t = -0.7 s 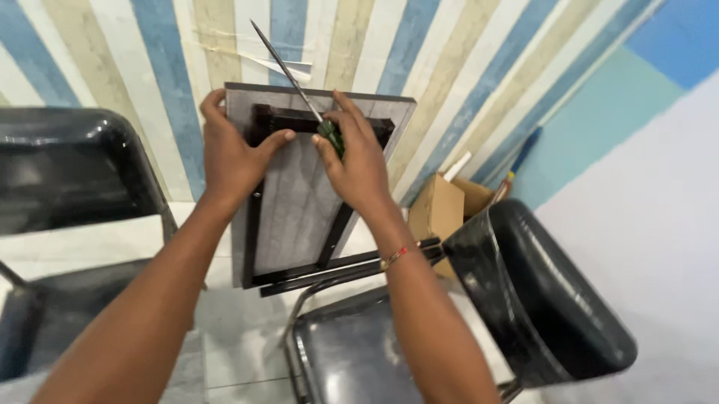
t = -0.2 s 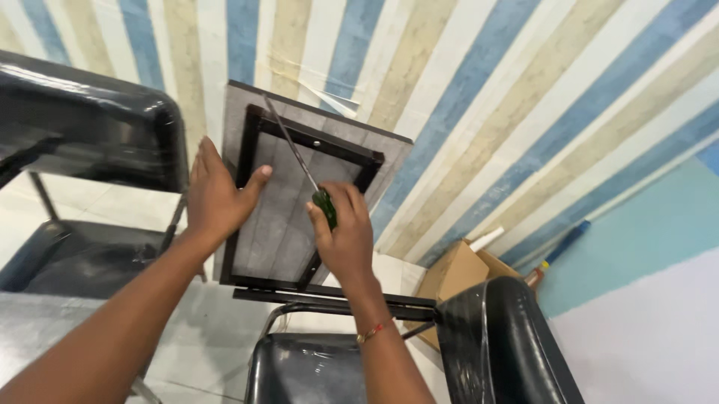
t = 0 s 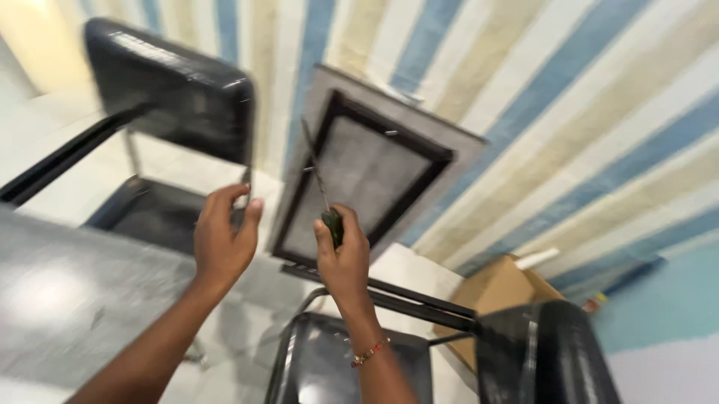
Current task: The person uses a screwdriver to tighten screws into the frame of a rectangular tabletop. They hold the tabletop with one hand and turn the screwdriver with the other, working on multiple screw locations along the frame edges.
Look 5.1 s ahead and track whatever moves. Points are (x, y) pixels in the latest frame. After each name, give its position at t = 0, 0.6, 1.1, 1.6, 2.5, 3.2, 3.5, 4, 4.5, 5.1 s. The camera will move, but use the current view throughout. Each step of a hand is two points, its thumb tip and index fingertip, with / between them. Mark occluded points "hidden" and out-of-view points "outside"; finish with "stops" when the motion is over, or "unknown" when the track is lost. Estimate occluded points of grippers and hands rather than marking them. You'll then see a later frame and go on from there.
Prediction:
green-handled screwdriver: (325, 200) (164, 298) (133, 278) (136, 256) (36, 330) outside outside (459, 376) (457, 287) (479, 285)
silver screw: hidden (118, 295) (104, 285) (94, 267) outside (181, 374) (344, 378) (415, 331) (427, 251) (438, 230)
left hand: (253, 204)/(237, 190) (120, 298)/(103, 291) (93, 289)/(91, 292) (87, 275)/(80, 262) outside (145, 373)/(175, 339) (327, 365)/(338, 350) (410, 318)/(413, 310) (433, 170)/(428, 116) (414, 170)/(413, 124)
right hand: (316, 224)/(329, 214) (152, 311)/(158, 310) (107, 292)/(118, 286) (96, 269)/(107, 266) outside outside outside (418, 353)/(412, 348) (426, 263)/(423, 265) (429, 239)/(439, 242)

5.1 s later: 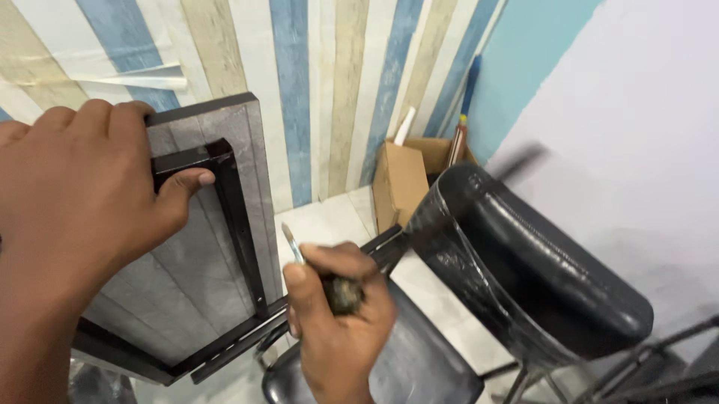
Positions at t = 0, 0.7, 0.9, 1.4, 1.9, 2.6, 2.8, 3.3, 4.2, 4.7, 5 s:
green-handled screwdriver: (393, 256) (379, 304) (337, 281) (303, 261) (293, 249) (300, 248) (302, 249) (298, 243) (272, 231) (281, 238) (279, 240)
silver screw: (293, 244) (305, 280) (288, 271) (262, 251) (249, 241) (254, 243) (257, 243) (257, 242) (253, 244) stops
grey tabletop with black metal frame: (169, 241) (174, 236) (182, 234) (180, 233) (170, 231) (164, 237) (159, 242) (156, 241) (153, 252) (152, 258) (155, 258)
left hand: (199, 183)/(122, 132) (200, 167)/(138, 118) (201, 167)/(143, 133) (200, 163)/(141, 145) (197, 165)/(150, 134) (188, 172)/(134, 144) (188, 174)/(131, 144) (188, 174)/(132, 145) (197, 181)/(134, 150) (203, 184)/(139, 149) (202, 188)/(140, 156)
right hand: (294, 267)/(309, 253) (307, 304)/(316, 297) (290, 290)/(296, 286) (266, 266)/(270, 263) (253, 256)/(256, 253) (260, 258)/(261, 254) (262, 259)/(263, 255) (262, 251)/(263, 254) (249, 243)/(247, 256) (249, 250)/(251, 248) (247, 253)/(253, 248)

